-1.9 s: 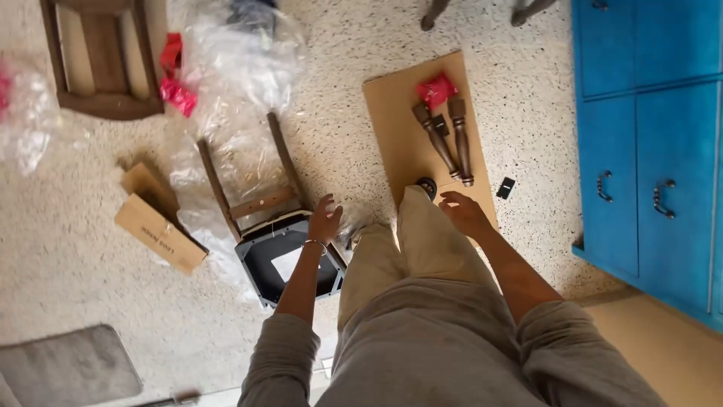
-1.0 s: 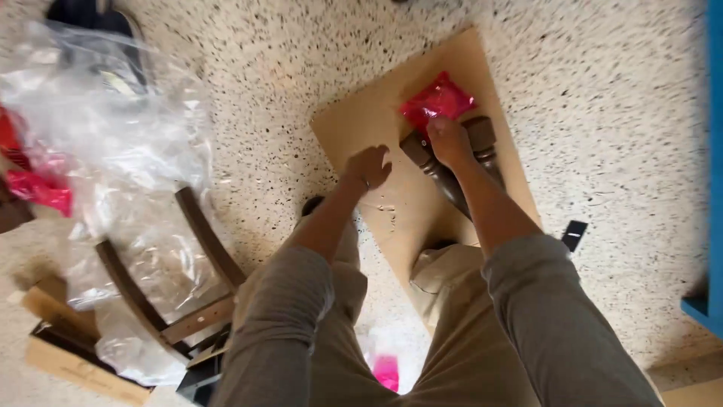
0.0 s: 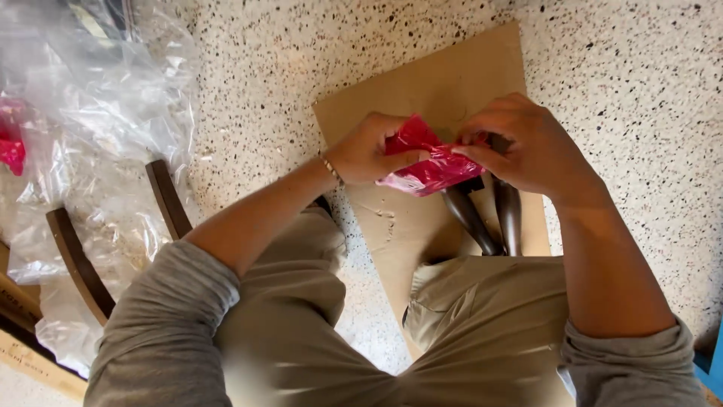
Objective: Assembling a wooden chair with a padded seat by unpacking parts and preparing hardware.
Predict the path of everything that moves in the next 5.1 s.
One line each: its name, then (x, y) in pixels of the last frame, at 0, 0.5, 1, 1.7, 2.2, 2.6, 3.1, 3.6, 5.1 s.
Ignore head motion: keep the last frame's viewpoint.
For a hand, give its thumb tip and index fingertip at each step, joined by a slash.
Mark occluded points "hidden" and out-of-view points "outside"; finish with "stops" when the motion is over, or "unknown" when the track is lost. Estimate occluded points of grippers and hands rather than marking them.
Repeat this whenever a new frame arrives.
pink plastic hardware bag: (429, 162) (422, 139) (426, 152) (424, 128) (425, 161) (466, 151) (436, 136) (476, 120) (416, 125)
left hand: (425, 154)/(437, 136) (405, 108)/(431, 118) (410, 114)/(406, 152) (374, 79)/(391, 115) (409, 125)/(414, 148) (429, 160)/(440, 152) (371, 100)/(391, 118) (444, 158)/(453, 154) (385, 107)/(410, 108)
right hand: (459, 151)/(462, 133) (452, 119)/(457, 112) (456, 138)/(453, 132) (458, 112)/(462, 116) (435, 170)/(447, 141) (456, 152)/(459, 135) (594, 91)/(573, 92) (467, 111)/(448, 143) (448, 146)/(447, 134)

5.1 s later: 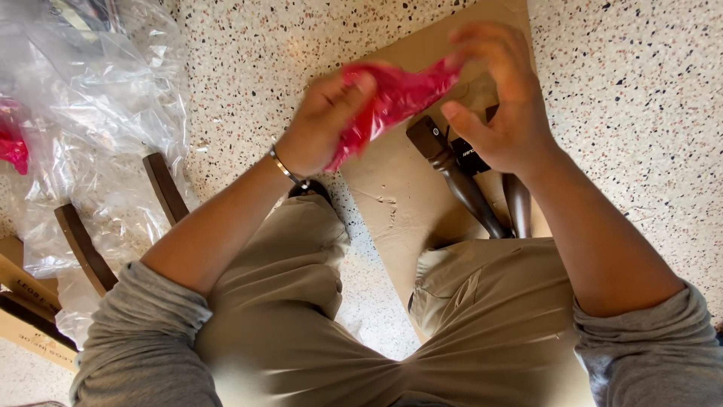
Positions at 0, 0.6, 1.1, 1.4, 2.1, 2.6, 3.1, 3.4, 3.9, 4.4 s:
pink plastic hardware bag: (390, 99) (399, 95) (404, 98) (417, 93) (415, 131) (422, 149) (404, 140) (407, 152) (409, 149) (407, 158)
left hand: (364, 82)/(394, 83) (404, 134)/(395, 87) (379, 131)/(405, 99) (396, 133)/(410, 116) (396, 134)/(400, 94) (394, 114)/(376, 120) (410, 147)/(402, 134) (410, 166)/(398, 122) (402, 136)/(412, 125) (391, 147)/(397, 152)
right hand: (435, 123)/(437, 111) (437, 78)/(434, 92) (444, 92)/(422, 85) (435, 91)/(423, 95) (426, 108)/(426, 107) (432, 121)/(436, 115) (418, 143)/(415, 118) (423, 143)/(420, 131) (421, 132)/(434, 123) (422, 139)/(426, 127)

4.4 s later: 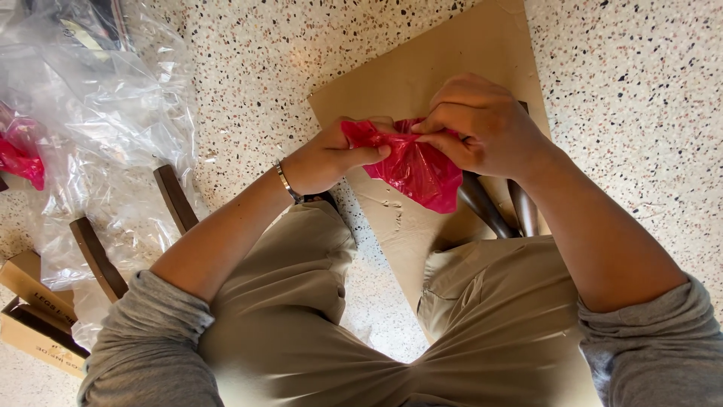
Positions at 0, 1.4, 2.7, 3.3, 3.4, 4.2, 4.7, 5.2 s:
pink plastic hardware bag: (409, 161) (392, 158) (387, 100) (386, 77) (386, 77) (406, 80) (514, 81) (490, 66)
flat pink plastic wrapper: hidden hidden hidden hidden hidden (385, 155) (431, 150) (380, 159)
left hand: (392, 151)/(399, 156) (346, 161)/(345, 146) (350, 110)/(347, 120) (329, 90)/(350, 104) (326, 88)/(349, 101) (351, 80)/(359, 105) (398, 125)/(388, 139) (383, 133)/(342, 83)
right hand: (423, 141)/(426, 130) (430, 169)/(451, 160) (406, 112)/(394, 109) (452, 63)/(440, 65) (457, 58)/(443, 61) (460, 69)/(443, 67) (521, 44)/(494, 52) (545, 23)/(532, 31)

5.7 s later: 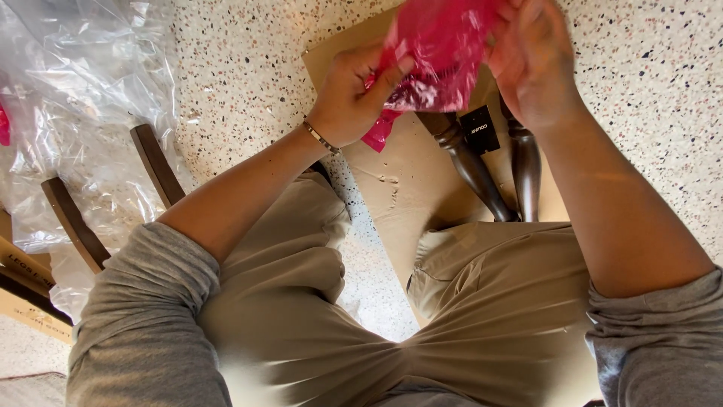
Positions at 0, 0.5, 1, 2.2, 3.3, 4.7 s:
pink plastic hardware bag: (435, 54) (415, 54) (433, 75) (407, 53) (384, 85) (393, 111)
left hand: (408, 64)/(404, 75) (402, 52)/(416, 39) (434, 63)/(451, 83) (422, 64)/(438, 55) (403, 121)/(418, 96) (359, 105)/(367, 85)
right hand: (466, 38)/(449, 34) (463, 41)/(458, 46) (468, 23)/(465, 71) (455, 32)/(446, 67) (453, 97)/(420, 93) (422, 153)/(414, 132)

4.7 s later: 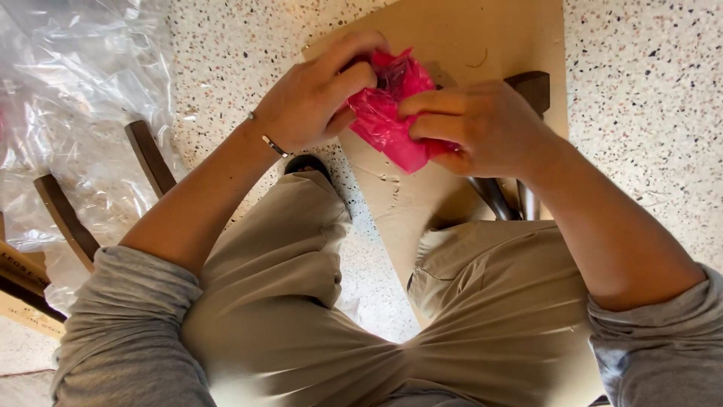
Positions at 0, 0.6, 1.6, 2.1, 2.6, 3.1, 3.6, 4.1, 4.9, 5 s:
pink plastic hardware bag: (395, 111) (411, 138) (410, 106) (394, 136) (421, 105) (400, 103) (390, 113) (409, 81) (380, 110) (376, 118)
bunch of black bolts: hidden hidden (408, 82) (414, 91) (442, 62) (478, 40) (463, 43) stops
left hand: (359, 103)/(368, 83) (385, 150)/(389, 127) (373, 119)/(380, 112) (356, 124)/(361, 103) (360, 108)/(384, 94) (358, 128)/(383, 125) (366, 136)/(386, 134) (390, 95)/(408, 85) (354, 121)/(379, 115) (353, 124)/(370, 117)
right hand: (425, 153)/(417, 133) (411, 171)/(414, 131) (411, 122)/(423, 52) (401, 113)/(390, 83) (437, 67)/(432, 51) (472, 41)/(472, 27) (491, 61)/(500, 25) (582, 135)/(628, 124) (560, 154)/(601, 146) (557, 166)/(597, 155)

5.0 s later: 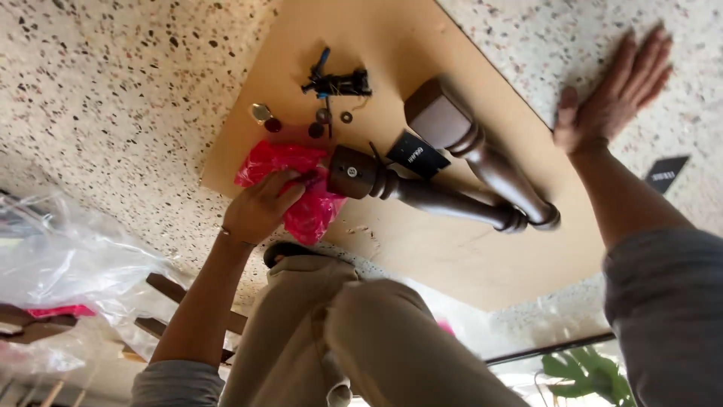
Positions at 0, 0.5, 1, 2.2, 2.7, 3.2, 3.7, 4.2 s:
pink plastic hardware bag: (299, 192) (231, 226) outside (344, 278) (237, 210) (223, 182) stops
wooden chair frame with padded seat: (169, 317) (169, 317) (169, 317) (169, 317) (169, 317) (169, 317) (169, 317) (290, 315)
single black bolt: hidden hidden hidden hidden (377, 82) (352, 119) hidden hidden
left hand: (289, 199)/(301, 183) (215, 225)/(203, 220) (291, 394)/outside (337, 292)/(306, 305) (255, 213)/(242, 200) (267, 160)/(235, 163) outside (399, 357)/(384, 340)
right hand: (571, 91)/(636, 38) (563, 28)/outside (514, 136)/(515, 77) (341, 243)/(328, 241) (364, 98)/(359, 84) (360, 117)/(350, 103) (208, 351)/(198, 349) (227, 300)/(209, 316)

